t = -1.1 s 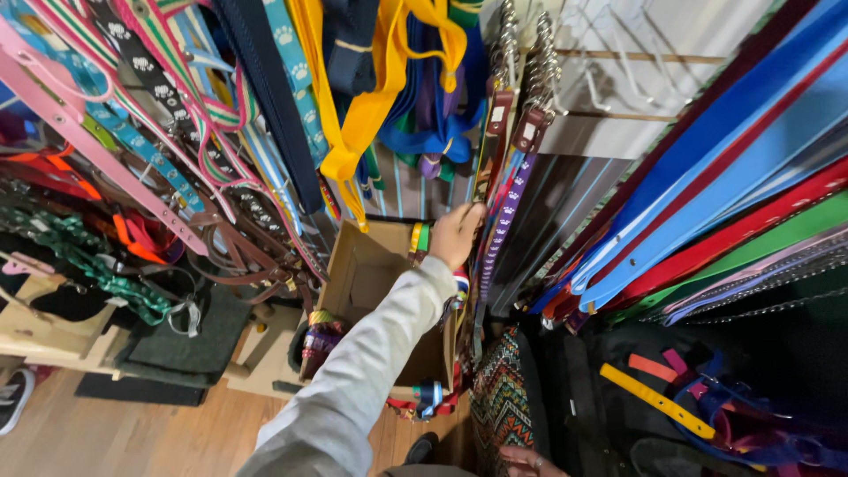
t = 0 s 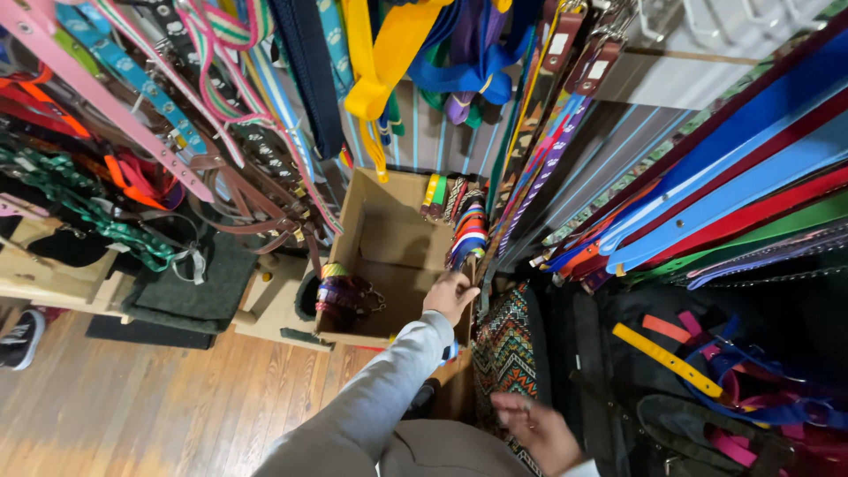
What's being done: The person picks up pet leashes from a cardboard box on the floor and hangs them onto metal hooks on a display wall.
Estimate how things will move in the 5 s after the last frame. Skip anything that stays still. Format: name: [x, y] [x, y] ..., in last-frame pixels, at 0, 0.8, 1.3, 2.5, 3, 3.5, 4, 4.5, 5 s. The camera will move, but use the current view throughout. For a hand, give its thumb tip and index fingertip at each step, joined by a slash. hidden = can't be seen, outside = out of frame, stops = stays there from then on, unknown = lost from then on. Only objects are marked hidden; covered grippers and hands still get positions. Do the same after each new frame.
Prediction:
multicolored patterned leash with brown leather end: [470, 274] [477, 324] [495, 342] [519, 320] [509, 290] [547, 202] [546, 185] [539, 181] [530, 146]
left hand: [480, 287]/[469, 289] [470, 323]/[467, 306] [455, 292]/[491, 299] [527, 225]/[543, 238] [562, 200]/[545, 207] [599, 39]/[579, 60] [602, 25]/[576, 47] [578, 19]/[583, 30] [490, 202]/[492, 194]
right hand: [504, 415]/[494, 398] [496, 327]/[490, 328] [517, 379]/[504, 358] [516, 409]/[507, 387] [520, 405]/[512, 379] [534, 406]/[524, 385] [539, 403]/[531, 385] [537, 401]/[530, 383] [531, 405]/[522, 388]

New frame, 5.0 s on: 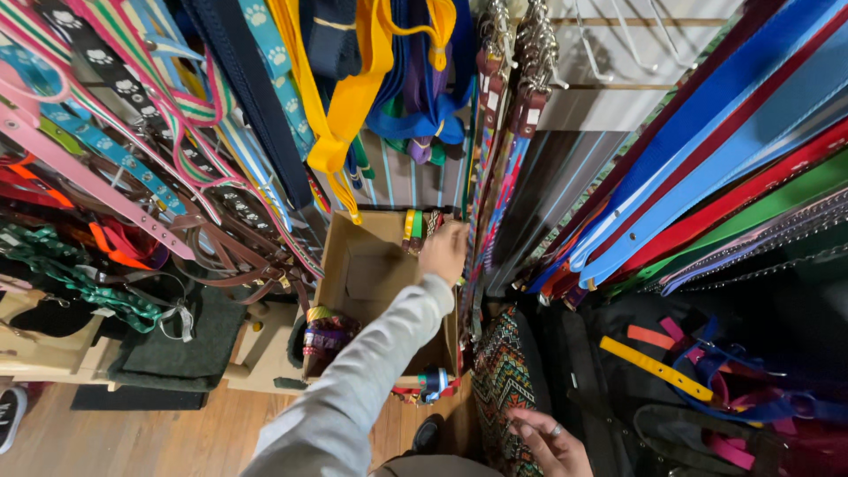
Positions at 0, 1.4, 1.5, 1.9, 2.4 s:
dark blue leash: hidden hidden hidden [452, 361] [461, 342]
left hand: [464, 233]/[465, 225] [447, 366]/[446, 348] [450, 367]/[450, 347] [442, 343]/[447, 340] [447, 346]/[444, 341]
right hand: [525, 429]/[515, 412] [470, 336]/[474, 332] [466, 325]/[471, 317] [467, 365]/[474, 346] [474, 336]/[479, 325]

